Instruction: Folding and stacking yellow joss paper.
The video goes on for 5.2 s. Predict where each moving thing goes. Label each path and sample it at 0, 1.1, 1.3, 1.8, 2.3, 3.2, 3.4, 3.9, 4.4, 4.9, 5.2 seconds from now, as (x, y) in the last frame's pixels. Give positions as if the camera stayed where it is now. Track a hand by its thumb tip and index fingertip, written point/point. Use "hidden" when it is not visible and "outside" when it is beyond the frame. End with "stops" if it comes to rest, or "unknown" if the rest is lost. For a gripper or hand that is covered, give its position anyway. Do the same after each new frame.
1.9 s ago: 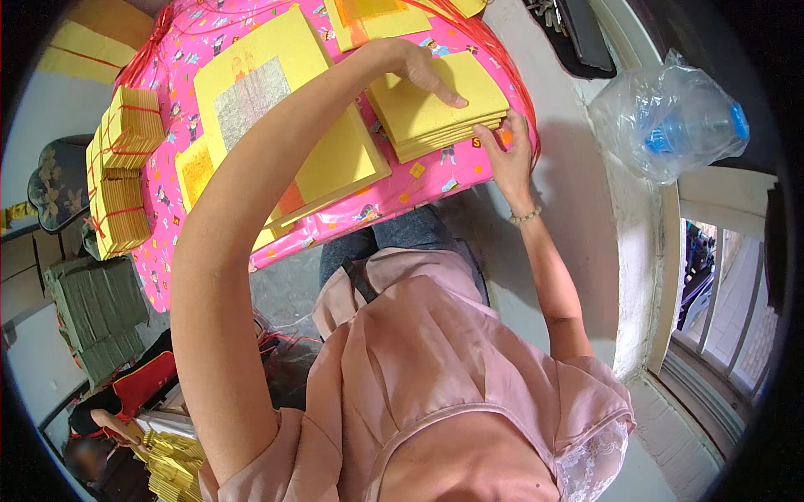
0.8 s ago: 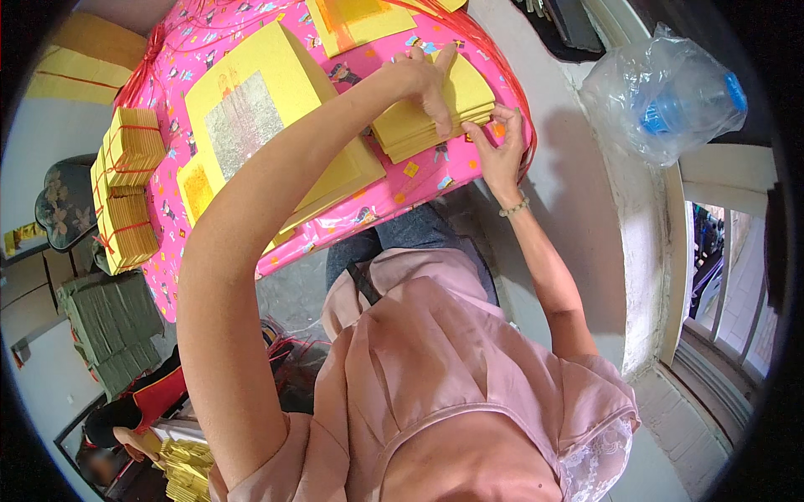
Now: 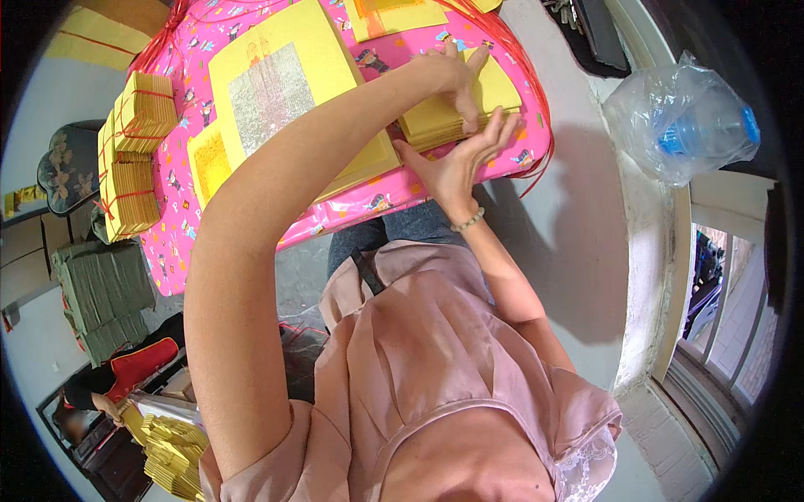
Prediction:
left hand: (467, 134)/(481, 48) (464, 133)/(472, 47) (459, 132)/(471, 47) (460, 131)/(473, 48) (461, 130)/(477, 46) (480, 125)/(469, 44) (427, 121)/(415, 63) (298, 216)/(271, 176) (293, 193)/(285, 178) (290, 185)/(286, 178) (290, 183)/(284, 177)
right hand: (402, 141)/(503, 108) (405, 138)/(495, 109) (429, 147)/(525, 117) (454, 136)/(523, 100) (456, 136)/(518, 102) (502, 94)/(503, 83) (529, 78)/(538, 64) (374, 170)/(359, 135) (366, 152)/(365, 138) stops

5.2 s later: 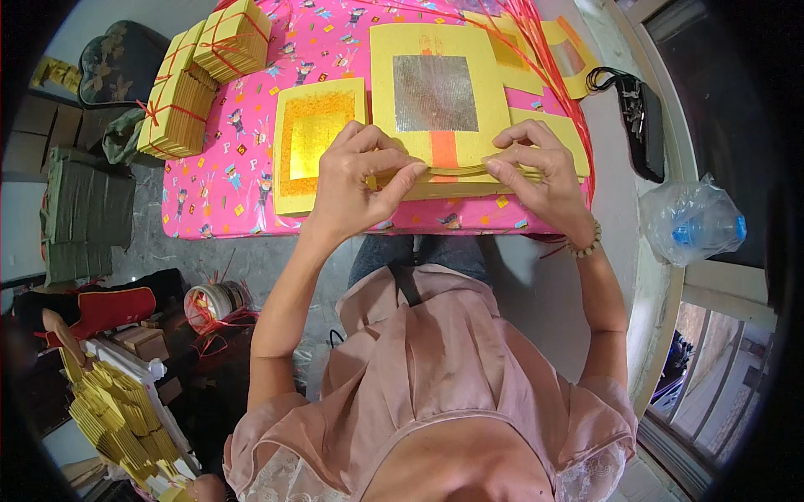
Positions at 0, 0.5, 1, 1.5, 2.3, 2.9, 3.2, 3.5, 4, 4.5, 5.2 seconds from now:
yellow joss paper sheets with silver foil: (436, 97) (434, 94) (441, 58) (438, 55) (437, 58) (437, 58) (435, 58) (435, 58) (434, 56) (434, 56) (435, 46)
left hand: (417, 169)/(412, 161) (417, 162)/(406, 157) (437, 121)/(450, 69) (461, 115)/(460, 54) (461, 113)/(460, 56) (462, 114)/(460, 56) (461, 113)/(460, 57) (460, 114)/(459, 60) (461, 117)/(455, 62) (443, 113)/(439, 57) (423, 78)/(432, 45)
right hand: (494, 168)/(495, 161) (497, 170)/(496, 153) (484, 46)/(487, 46) (463, 17)/(467, 16) (426, 31)/(425, 27) (423, 32)/(422, 27) (423, 32)/(421, 27) (430, 26)/(425, 12) (448, 115)/(456, 53) (447, 117)/(453, 56) (456, 80)/(455, 54)

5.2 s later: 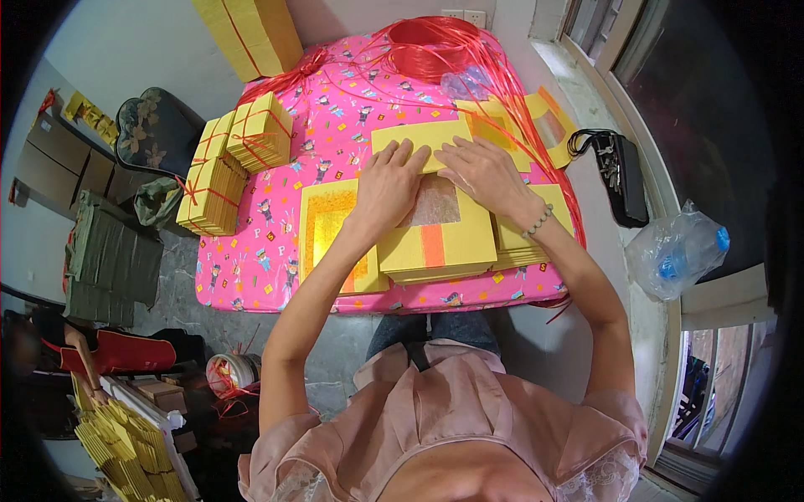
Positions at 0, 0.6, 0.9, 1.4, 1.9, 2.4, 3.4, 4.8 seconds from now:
yellow joss paper sheets with silver foil: (427, 146) (453, 148) (480, 159) (510, 183) (546, 192) (543, 204) (562, 216) (549, 188)
left hand: (419, 177)/(424, 146) (436, 195)/(442, 151) (440, 180)/(437, 128) (490, 175)/(482, 162) (528, 168)/(525, 174) (525, 161)/(530, 187) (528, 194)/(534, 190) (542, 143)/(527, 143)
right hand: (445, 176)/(442, 153) (463, 165)/(461, 148) (493, 182)/(495, 152) (538, 192)/(530, 169) (588, 178)/(566, 158) (580, 183)/(558, 166) (576, 224)/(585, 193) (571, 192)/(550, 187)

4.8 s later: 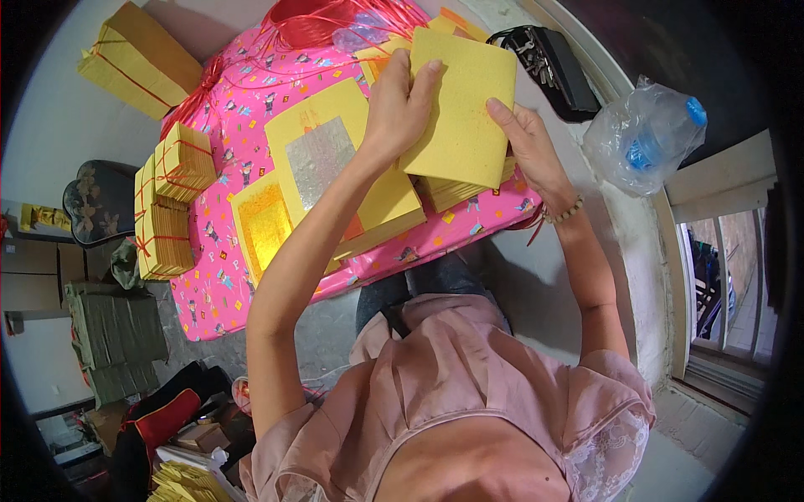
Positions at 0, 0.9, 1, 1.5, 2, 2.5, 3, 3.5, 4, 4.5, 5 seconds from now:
yellow joss paper sheets with silver foil: (459, 108) (462, 133) (460, 136) (461, 150) (459, 152) (458, 159) (455, 155) (446, 139) stops
left hand: (436, 62)/(423, 68) (459, 122)/(440, 101) (452, 130)/(436, 108) (452, 148)/(442, 127) (447, 150)/(439, 126) (449, 155)/(439, 127) (455, 109)/(454, 94) (335, 210)/(327, 196) (342, 244)/(332, 228) (341, 238)/(332, 231) (340, 235)/(331, 229)
right hand: (490, 103)/(466, 106) (497, 130)/(496, 124) (487, 139)/(492, 130) (487, 156)/(491, 151) (492, 151)/(513, 140) (441, 178)/(466, 138) (438, 169)/(466, 131) (417, 199)/(407, 163) (402, 212)/(398, 192) (399, 205)/(397, 195) (400, 204)/(394, 195)

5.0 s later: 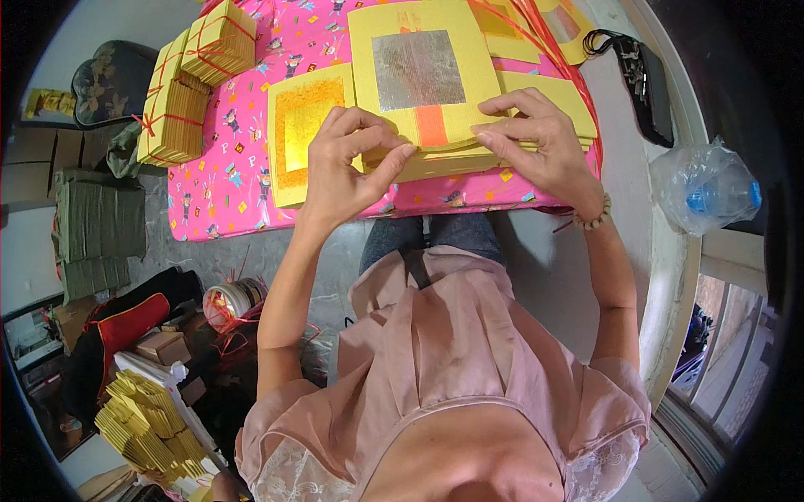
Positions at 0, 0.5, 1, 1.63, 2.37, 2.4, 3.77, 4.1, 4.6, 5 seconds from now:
yellow joss paper sheets with silver foil: (418, 75) (417, 75) (419, 75) (418, 68) (419, 33) (419, 36) (420, 40) (416, 39) stops
left hand: (406, 152)/(398, 143) (406, 151)/(398, 142) (406, 152)/(398, 142) (403, 137)/(395, 118) (453, 89)/(443, 25) (452, 88)/(441, 25) (453, 95)/(442, 36) (450, 93)/(438, 40) (450, 104)/(434, 38) (445, 112)/(436, 41)

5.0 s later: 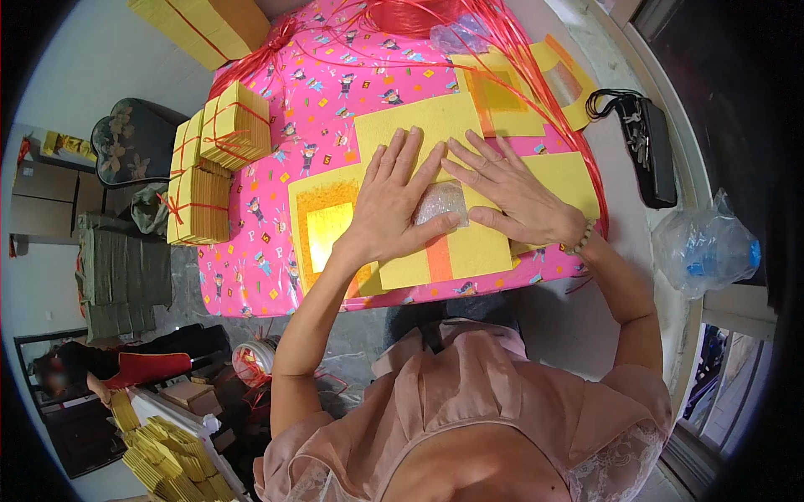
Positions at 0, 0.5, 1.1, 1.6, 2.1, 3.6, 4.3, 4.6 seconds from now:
yellow joss paper sheets with silver foil: (420, 141) (420, 136) (438, 116) (488, 157) (506, 162) (574, 167) (566, 171) (560, 175)
left hand: (453, 220)/(441, 146) (444, 198)/(437, 138) (422, 158)/(430, 108) (436, 164)/(406, 92) (486, 166)/(481, 126) (532, 174)/(541, 156) (565, 151)/(553, 158) (562, 149)/(552, 150)
right hand: (468, 216)/(448, 160) (461, 169)/(450, 148) (465, 162)/(476, 135) (526, 164)/(512, 135) (544, 161)/(523, 134) (615, 170)/(610, 149) (624, 143)/(609, 138) (618, 151)/(605, 147)

